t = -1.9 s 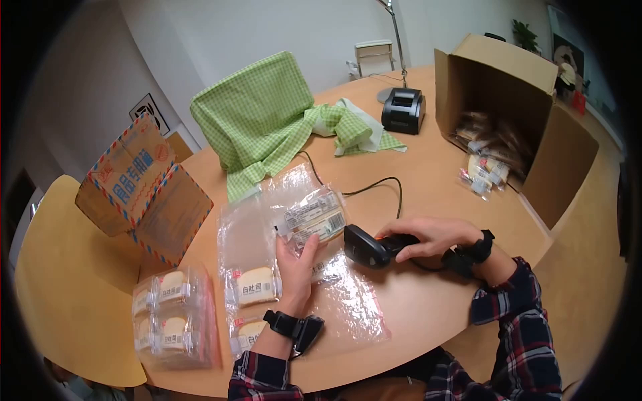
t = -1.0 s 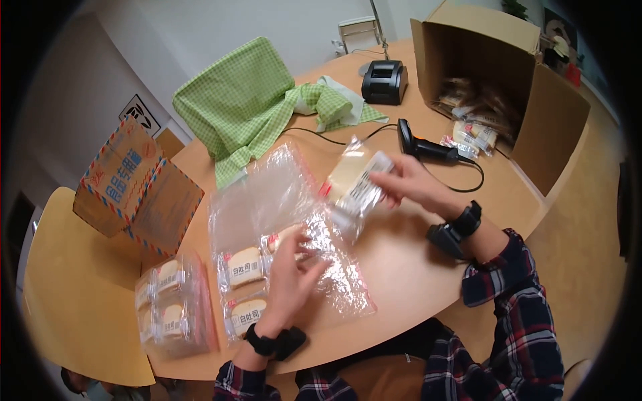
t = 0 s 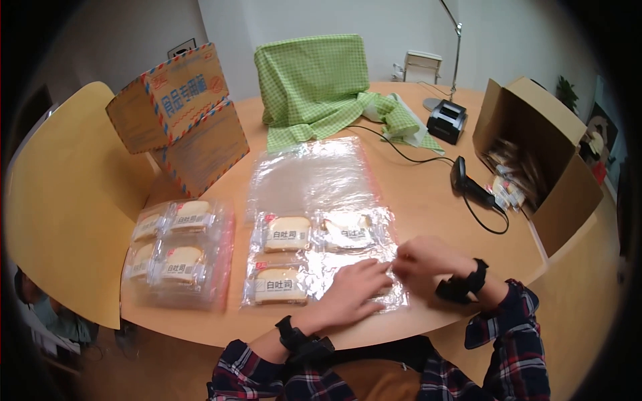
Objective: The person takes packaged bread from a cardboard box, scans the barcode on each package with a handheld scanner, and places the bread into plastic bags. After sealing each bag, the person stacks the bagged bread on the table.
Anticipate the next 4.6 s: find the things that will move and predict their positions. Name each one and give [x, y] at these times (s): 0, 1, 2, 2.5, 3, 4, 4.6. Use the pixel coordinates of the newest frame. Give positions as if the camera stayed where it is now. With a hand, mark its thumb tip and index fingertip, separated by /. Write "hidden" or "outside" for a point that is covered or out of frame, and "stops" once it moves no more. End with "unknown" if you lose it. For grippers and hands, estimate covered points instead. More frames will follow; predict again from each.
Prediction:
wrapped bread slice: [356, 279] [287, 244] [186, 262] hidden hidden [176, 256] [176, 256]
clear plastic bag with red strip: [323, 259] [247, 220] [174, 244] [194, 229] stops
clear plastic bag with red strip: [311, 175] hidden [311, 177] [329, 176] [345, 180] [334, 260] [334, 260]
wrapped bread slice: hidden hidden hidden hidden hidden [407, 224] [358, 187]
left hand: [382, 307]/[388, 285] [178, 211]/[174, 187] [181, 252]/[179, 224] [290, 239]/[293, 198] [314, 187]/[315, 179] [397, 225]/[391, 196] [350, 199]/[342, 186]
right hand: [393, 264]/[407, 264] [327, 167]/[342, 168] [310, 210]/[313, 191] [364, 189]/[367, 186] [392, 184]/[390, 181] [420, 193]/[418, 193] [463, 200]/[469, 181]

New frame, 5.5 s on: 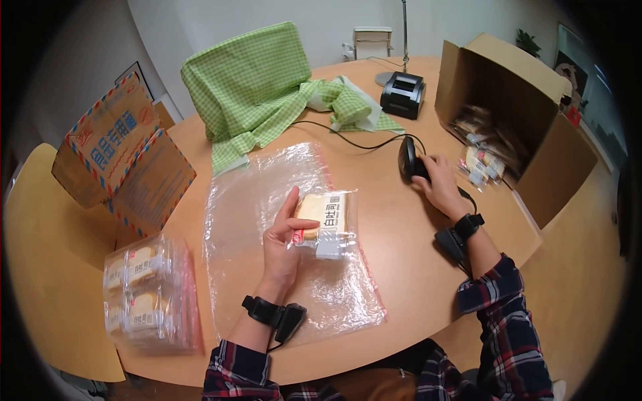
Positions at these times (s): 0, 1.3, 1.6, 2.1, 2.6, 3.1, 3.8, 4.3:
clear plastic bag with red strip: [299, 283] [294, 279] [286, 294] [275, 304] [281, 294] [320, 279] [310, 280] [310, 280]
wrapped bread slice: [324, 221] [372, 219] [317, 251] [243, 271] [233, 281] [265, 247] [251, 257] [251, 257]
wrapped bread slice: hidden hidden hidden hidden hidden hidden [404, 180] [342, 209]
left hand: [314, 234]/[317, 222] [324, 243]/[319, 247] [341, 313]/[334, 273] [330, 373]/[331, 326] [275, 326]/[272, 293] [294, 319]/[306, 285] [340, 257]/[329, 217] [328, 225]/[324, 205]
right hand: [416, 178]/[421, 156] [388, 201]/[387, 181] [349, 258]/[351, 243] [273, 279]/[263, 280] [264, 276]/[264, 291] [459, 171]/[458, 168] [425, 163]/[417, 159] [398, 175]/[403, 161]

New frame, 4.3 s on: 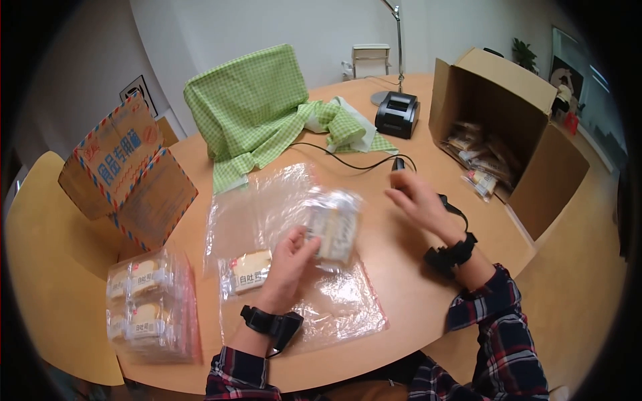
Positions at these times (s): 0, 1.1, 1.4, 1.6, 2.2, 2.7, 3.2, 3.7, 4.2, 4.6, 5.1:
black handheld barcode scanner: [403, 170] [415, 185] [421, 188] [421, 188] [421, 188] [421, 188] [421, 188] [421, 188] [421, 188] [417, 186] [354, 265]
clear plastic bag with red strip: [304, 296] [304, 296] [304, 296] [295, 301] [281, 302] [275, 306] [299, 301] [291, 290] stops
wrapped bread slice: [332, 230] [334, 244] [362, 276] [385, 224] [340, 296] [254, 329] [239, 321] stops
wrapped bread slice: hidden hidden hidden hidden hidden hidden hidden hidden [437, 135] [326, 234] [293, 216]
left hand: [319, 244]/[316, 225] [313, 261]/[319, 257] [345, 282]/[347, 262] [335, 304]/[328, 292] [320, 273]/[315, 273] [312, 266]/[310, 266] [317, 300]/[305, 265] [324, 324]/[316, 278] [349, 268]/[317, 209] [304, 218]/[312, 213] [275, 220]/[272, 203]
right hand: [387, 196]/[393, 182] [424, 201]/[421, 179] [367, 247]/[364, 226] [399, 198]/[395, 202] [354, 270]/[354, 269] [310, 291]/[296, 283] [344, 252]/[336, 253] [475, 144]/[479, 118] [461, 137]/[459, 130] [427, 201]/[436, 180] [381, 280]/[355, 255]

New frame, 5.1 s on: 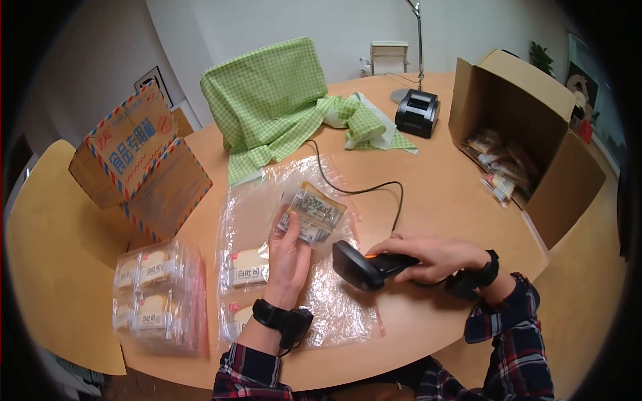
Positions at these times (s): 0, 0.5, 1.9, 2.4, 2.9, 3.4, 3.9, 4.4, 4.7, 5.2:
black handheld barcode scanner: [372, 266] [439, 182] [447, 184] [447, 184] [447, 184] [447, 184] [387, 241] [439, 181] [449, 186] [449, 186]
wrapped bread slice: [312, 213] [349, 248] [304, 253] stops
wrapped bread slice: hidden hidden hidden hidden [510, 144] [370, 238] [304, 205] [348, 252] [364, 278] [400, 255]
left hand: [292, 216]/[290, 198] [332, 279]/[343, 279] [338, 301]/[335, 292] [362, 332]/[363, 290] [359, 330]/[365, 297] [352, 233]/[346, 225] [295, 221]/[291, 207] [327, 266]/[322, 255] [349, 296]/[347, 276] [327, 293]/[321, 293]
right hand: [399, 283]/[374, 256] [446, 199]/[446, 177] [340, 250]/[341, 254] [507, 151]/[517, 148] [511, 147]/[512, 143] [421, 190]/[426, 175] [409, 261]/[391, 228] [444, 197]/[448, 176] [386, 253]/[381, 234] [407, 230]/[405, 228]

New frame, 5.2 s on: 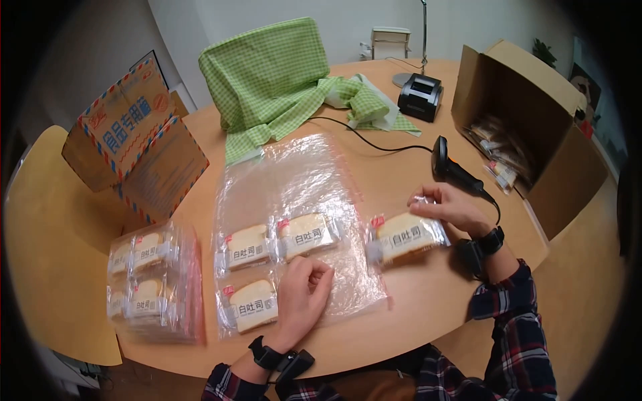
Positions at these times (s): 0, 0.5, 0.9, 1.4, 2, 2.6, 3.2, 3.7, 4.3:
clear plastic bag with red strip: [299, 268] [296, 273] [296, 272] [285, 276] [128, 264] [150, 270] stops
wrapped bread slice: [246, 247] [246, 247] [246, 247] [248, 256] [106, 243] [112, 253] hidden hidden hidden
wrapped bread slice: [253, 305] [253, 305] [253, 305] [247, 316] [103, 292] [109, 293] hidden hidden hidden
wrapped bread slice: [306, 234] [306, 234] [306, 234] [301, 240] [138, 234] [143, 246] stops
wrapped bread slice: [406, 237] [320, 292] [313, 287] [323, 296] [142, 284] [146, 295] stops
clear plastic bag with red strip: [281, 175] [281, 175] [281, 175] [281, 175] [281, 175] [283, 185] [300, 182] [328, 269] [326, 268]
left hand: [332, 274]/[325, 274] [344, 290]/[338, 286] [349, 305]/[355, 282] [226, 295]/[216, 286] [93, 271]/[85, 262] [90, 281]/[85, 273] [291, 215]/[294, 201] [312, 322]/[316, 312] [379, 292]/[377, 262]
right hand: [413, 211]/[411, 209] [342, 274]/[340, 245] [351, 241]/[362, 231] [350, 253]/[358, 249] [151, 253]/[160, 250] [293, 220]/[294, 198] [343, 209]/[342, 208] [509, 147]/[510, 140] [510, 154]/[517, 153]

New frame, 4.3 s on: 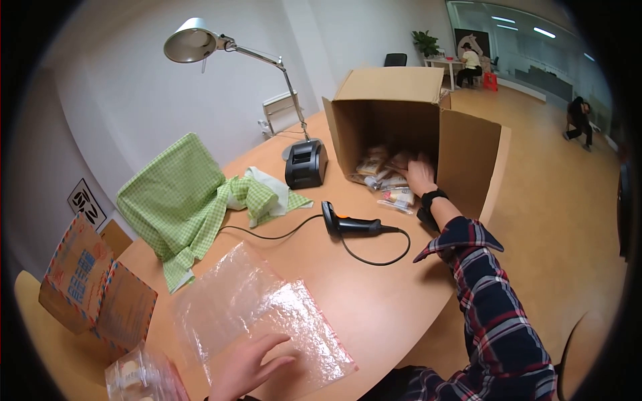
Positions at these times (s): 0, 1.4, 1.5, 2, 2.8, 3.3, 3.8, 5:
black handheld barcode scanner: [346, 225] [295, 299] [310, 262] [352, 219] stops
clear plastic bag with red strip: [281, 346] [281, 346] [281, 346] [281, 346] [260, 368] [271, 369] stops
wrapped bread slice: [403, 163] [239, 298] [240, 295] [292, 326] [298, 331] [278, 343] [228, 352] [218, 357]
left hand: [296, 363]/[286, 341] [233, 320]/[223, 308] [235, 323]/[228, 314] [277, 338]/[272, 327] [276, 369]/[273, 369] [276, 370]/[272, 370] [284, 371]/[272, 366] [293, 305]/[271, 278]
right hand: [403, 171]/[410, 165] [313, 309]/[296, 288] [323, 275]/[311, 255] [292, 311]/[286, 293] [291, 313]/[293, 311] [281, 329]/[282, 331] [241, 335]/[245, 338] [297, 282]/[298, 272]

